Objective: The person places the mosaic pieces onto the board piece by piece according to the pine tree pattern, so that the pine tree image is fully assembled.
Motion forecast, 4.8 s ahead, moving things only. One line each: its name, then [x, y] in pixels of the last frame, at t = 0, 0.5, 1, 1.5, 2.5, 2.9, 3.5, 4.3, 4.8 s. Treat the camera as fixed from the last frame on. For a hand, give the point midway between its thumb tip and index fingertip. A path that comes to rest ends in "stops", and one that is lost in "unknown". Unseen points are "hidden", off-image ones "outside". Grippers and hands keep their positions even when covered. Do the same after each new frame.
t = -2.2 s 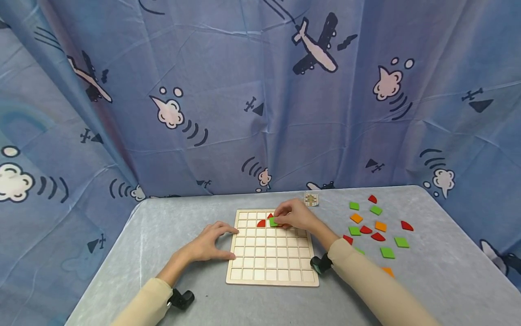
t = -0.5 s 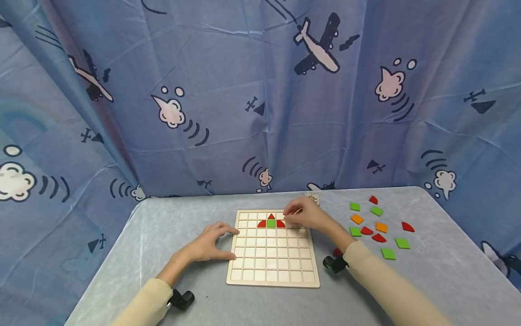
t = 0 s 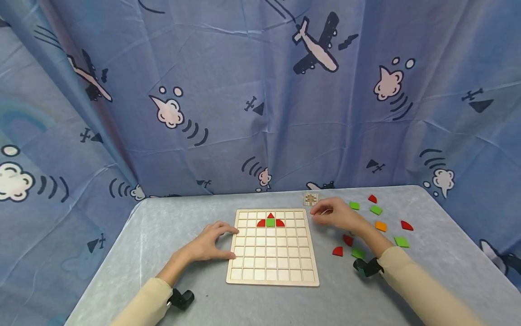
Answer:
orange square tile: [387, 272] [387, 272] [387, 272] [387, 272] [385, 272] [386, 272] [386, 270] [359, 233] [327, 228]
right hand: [320, 216] [348, 217] [368, 227] [385, 242] [390, 269] [390, 270] [392, 271] [363, 234] [335, 227]

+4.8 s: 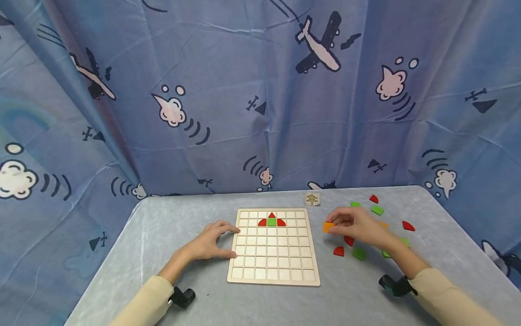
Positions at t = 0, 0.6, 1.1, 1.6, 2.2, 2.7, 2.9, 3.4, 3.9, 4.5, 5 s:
orange square tile: [328, 227] [294, 227] [276, 229] [273, 231] stops
right hand: [336, 227] [303, 225] [286, 226] [282, 228] [280, 228] [281, 228] [280, 228] [281, 229] [281, 229] [291, 226] [312, 225]

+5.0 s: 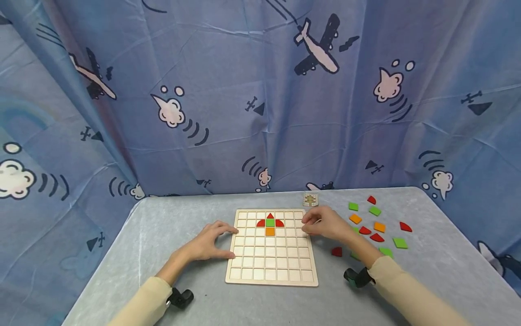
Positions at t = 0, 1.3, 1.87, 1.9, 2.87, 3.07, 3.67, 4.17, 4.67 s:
green square tile: [355, 254] [355, 254] [355, 254] [355, 254] [356, 252] [356, 251] [353, 240] [340, 231] [325, 225]
right hand: [311, 226] [352, 233] [360, 245] [360, 246] [361, 253] [361, 253] [358, 238] [346, 228] [331, 223]

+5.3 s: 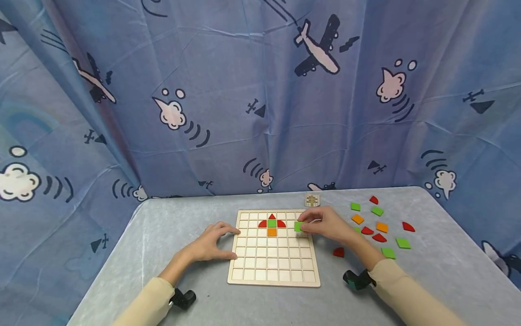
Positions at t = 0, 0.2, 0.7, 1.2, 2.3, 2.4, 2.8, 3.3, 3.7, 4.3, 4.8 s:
green square tile: [299, 226] [290, 227] [275, 224] [266, 226] [262, 232] stops
right hand: [308, 225] [300, 224] [286, 222] [276, 224] [271, 229] [271, 229] [271, 229] [271, 228] [274, 228] [273, 226] [287, 221]

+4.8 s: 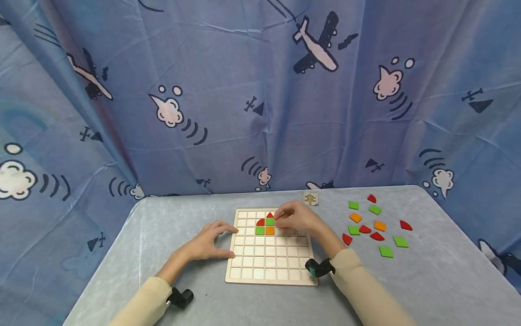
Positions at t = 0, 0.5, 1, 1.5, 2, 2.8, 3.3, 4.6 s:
green square tile: [353, 230] [353, 230] [353, 230] [353, 230] [353, 230] [354, 230] [354, 231] [335, 221]
right hand: [284, 221] [307, 222] [341, 223] [363, 225] [361, 228] [360, 231] [361, 231] [342, 218]

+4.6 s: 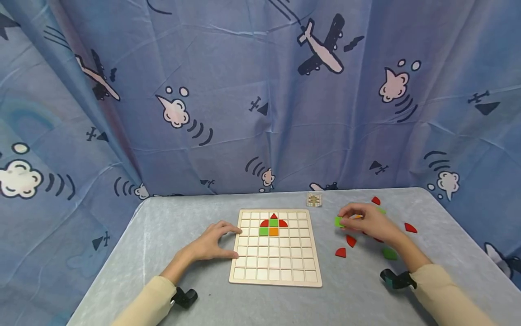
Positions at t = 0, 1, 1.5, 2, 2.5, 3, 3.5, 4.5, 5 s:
green square tile: [339, 223] [293, 227] [286, 231] stops
right hand: [346, 220] [302, 224] [295, 228] [294, 229] [297, 228] [320, 225] [345, 230] [355, 241] [356, 238]

